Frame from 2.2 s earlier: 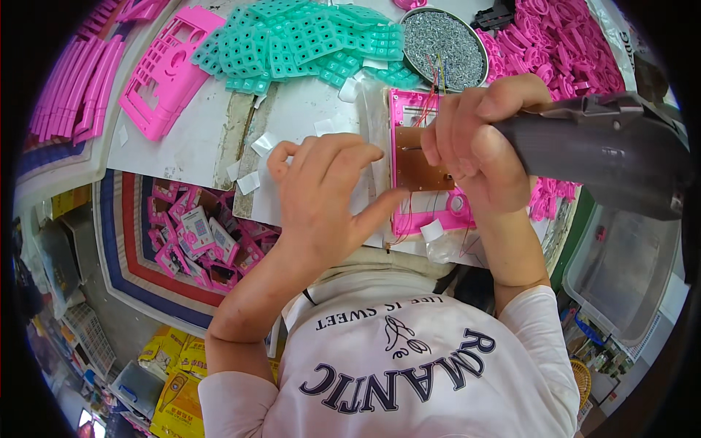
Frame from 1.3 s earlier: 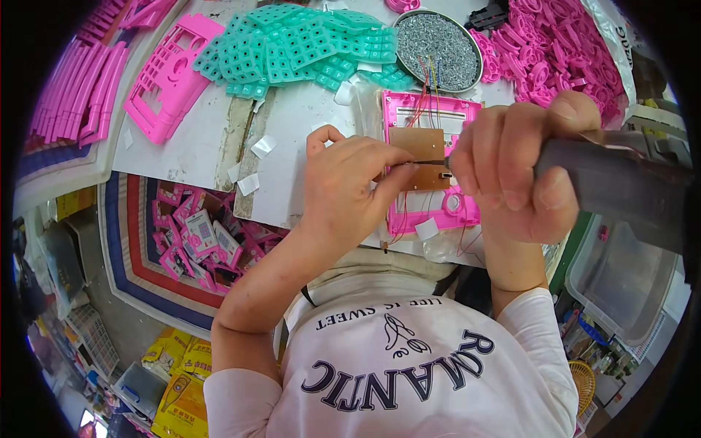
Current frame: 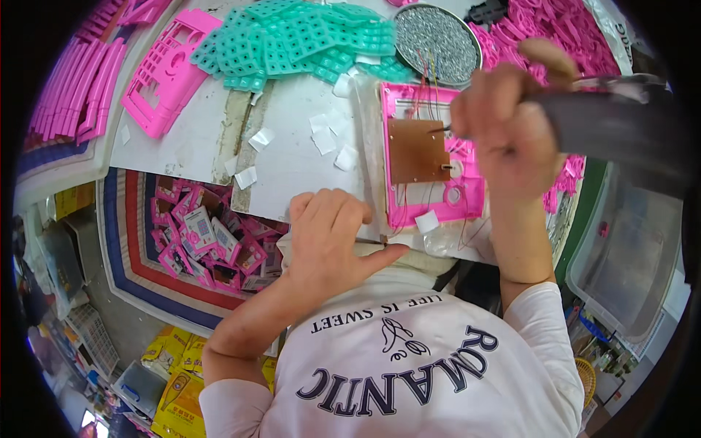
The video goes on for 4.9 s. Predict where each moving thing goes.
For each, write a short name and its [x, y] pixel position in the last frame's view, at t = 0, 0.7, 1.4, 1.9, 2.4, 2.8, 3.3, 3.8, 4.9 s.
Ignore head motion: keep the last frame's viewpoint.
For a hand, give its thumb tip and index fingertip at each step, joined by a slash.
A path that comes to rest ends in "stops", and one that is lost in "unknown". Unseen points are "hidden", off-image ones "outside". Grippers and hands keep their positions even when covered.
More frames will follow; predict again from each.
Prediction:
gray electric screwdriver: [602, 129] [623, 124] [641, 119] stops
left hand: [390, 235]/[375, 221] [401, 180]/[407, 169] [408, 182]/[409, 175] [406, 177]/[411, 171] [398, 182]/[401, 176] [405, 184]/[409, 178] [406, 183]/[410, 175] [404, 184]/[407, 181] [406, 187]/[420, 173]
right hand: [508, 134]/[519, 44] [430, 199]/[431, 186] [428, 174]/[432, 170] [429, 176]/[432, 175] [431, 176]/[430, 173] [431, 175]/[431, 172] [432, 178]/[434, 176] [432, 174]/[433, 164] [419, 211]/[418, 198]

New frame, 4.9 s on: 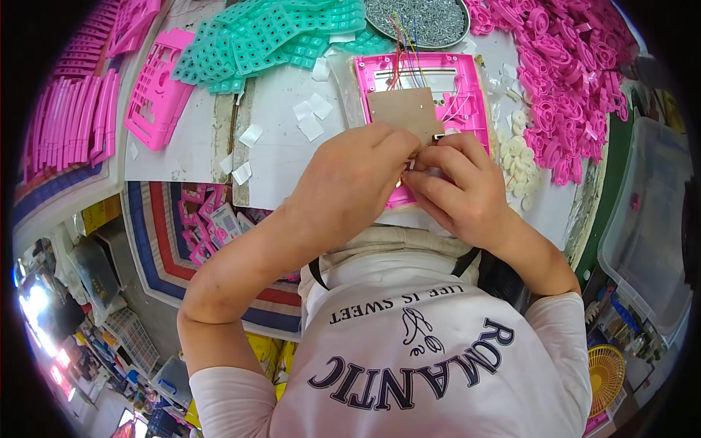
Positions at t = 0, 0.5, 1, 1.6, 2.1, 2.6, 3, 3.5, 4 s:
left hand: [400, 164]/[412, 147] [331, 151]/[321, 124] [371, 124]/[381, 142] [425, 196]/[441, 176] [453, 165]/[459, 158] [467, 147]/[477, 129] [423, 189]/[439, 170] [441, 230]/[463, 198] [438, 216]/[461, 196]
right hand: [420, 189]/[415, 174] [431, 204]/[413, 174] [414, 222]/[392, 173] [445, 191]/[449, 164] [476, 196]/[478, 182] [466, 201]/[473, 192] [458, 205]/[464, 190] [462, 202]/[468, 189] [429, 76]/[445, 76]

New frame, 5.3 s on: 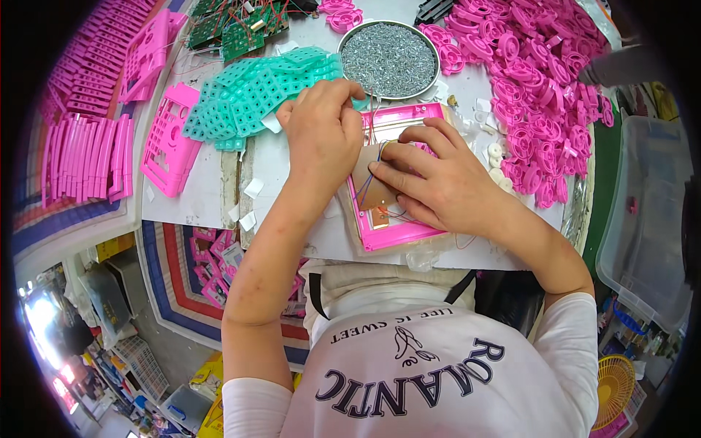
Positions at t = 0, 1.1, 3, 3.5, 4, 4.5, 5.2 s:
small switch with colored wires: [370, 107] [389, 122] hidden hidden hidden hidden [387, 105]
left hand: [355, 107]/[362, 98] [388, 123]/[383, 114] [402, 133]/[396, 127] [401, 132]/[395, 127] [401, 136]/[400, 132] [391, 107]/[394, 100] [379, 114]/[375, 110]
right hand: [404, 200]/[384, 172] [419, 154]/[418, 146] [422, 158]/[426, 145] [417, 149]/[422, 137] [436, 176]/[421, 156] [432, 176]/[421, 157] [402, 123]/[407, 100]

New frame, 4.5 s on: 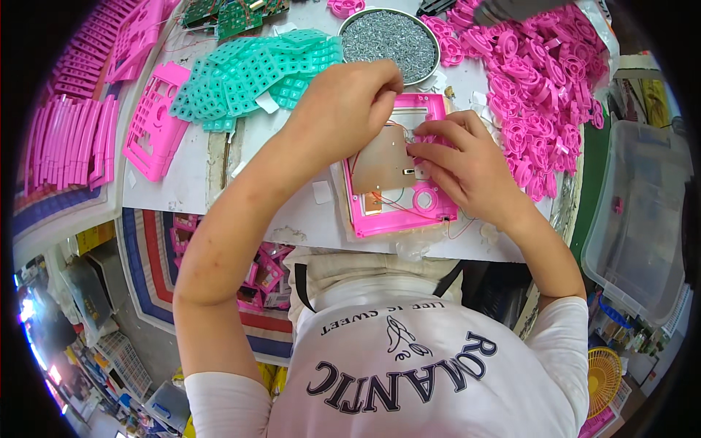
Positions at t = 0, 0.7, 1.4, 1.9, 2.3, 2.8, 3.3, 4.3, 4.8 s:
black plastic holder: hidden hidden hidden hidden hidden [425, 181] [406, 186] [401, 155] [401, 155]
small switch with colored wires: hidden [388, 91] [394, 103] [396, 122] [381, 117] [369, 116] [369, 113] [372, 123] [399, 132]
left hand: [391, 92]/[394, 85] [377, 99]/[373, 95] [383, 113]/[378, 111] [388, 132]/[386, 125] [371, 122]/[370, 116] [358, 124]/[356, 120] [358, 123]/[355, 119] [360, 133]/[357, 126] [379, 136]/[379, 127]
right hand: [428, 164]/[417, 144] [403, 108]/[408, 86] [417, 134]/[410, 102] [403, 52]/[403, 6] outside [410, 187]/[393, 148] [403, 224]/[416, 145] [432, 180]/[421, 125] [428, 175]/[414, 132]

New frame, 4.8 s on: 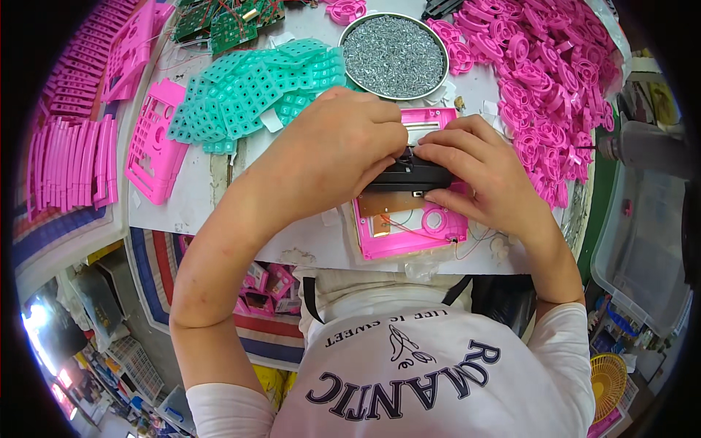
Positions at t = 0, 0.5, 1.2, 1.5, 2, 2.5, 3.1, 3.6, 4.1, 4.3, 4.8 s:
black plastic holder: [410, 175] [428, 178] [403, 175] [395, 180] [391, 188] [399, 183] stops
left hand: [386, 157]/[386, 149] [381, 186]/[391, 172] [379, 194]/[386, 168] [392, 158]/[378, 152] [394, 159]/[380, 149] [393, 60]/[378, 59] [373, 169]/[375, 153] [367, 162]/[371, 154] [371, 165]/[378, 154] stops
right hand: [437, 194]/[423, 151] [441, 194]/[420, 153] [443, 209]/[418, 164] [444, 210]/[419, 166] [433, 208]/[416, 166] [451, 186]/[434, 140] [465, 169]/[473, 114] [421, 199]/[414, 159] stops

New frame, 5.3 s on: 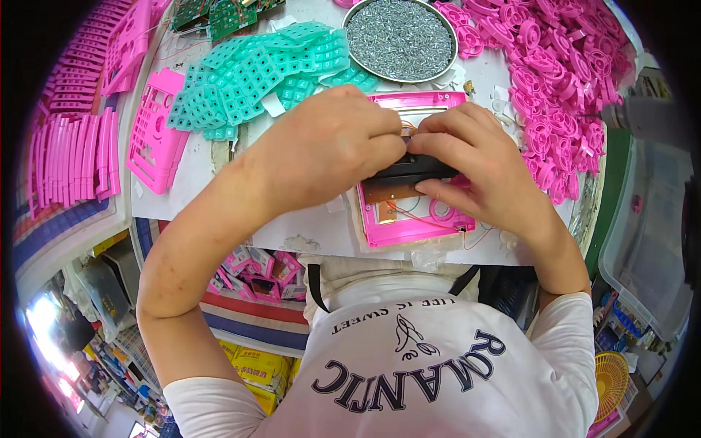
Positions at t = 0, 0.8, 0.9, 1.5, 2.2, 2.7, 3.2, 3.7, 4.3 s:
black plastic holder: [411, 168] [402, 181] [405, 180] [402, 174] [405, 166] [414, 175] [418, 176] [426, 181] [408, 186]
left hand: [372, 162]/[392, 149] [389, 161]/[382, 157] [383, 168]/[380, 160] [377, 135]/[381, 127] [367, 134]/[370, 123] [376, 145]/[384, 136] [387, 151]/[392, 142] [387, 154]/[390, 147] [368, 204]/[380, 175]
right hand: [429, 186]/[416, 146] [427, 190]/[416, 158] [432, 191]/[413, 153] [400, 143]/[402, 120] [428, 187]/[410, 139] [426, 194]/[417, 142] [427, 195]/[417, 142] [427, 197]/[417, 146] [426, 212]/[399, 173]

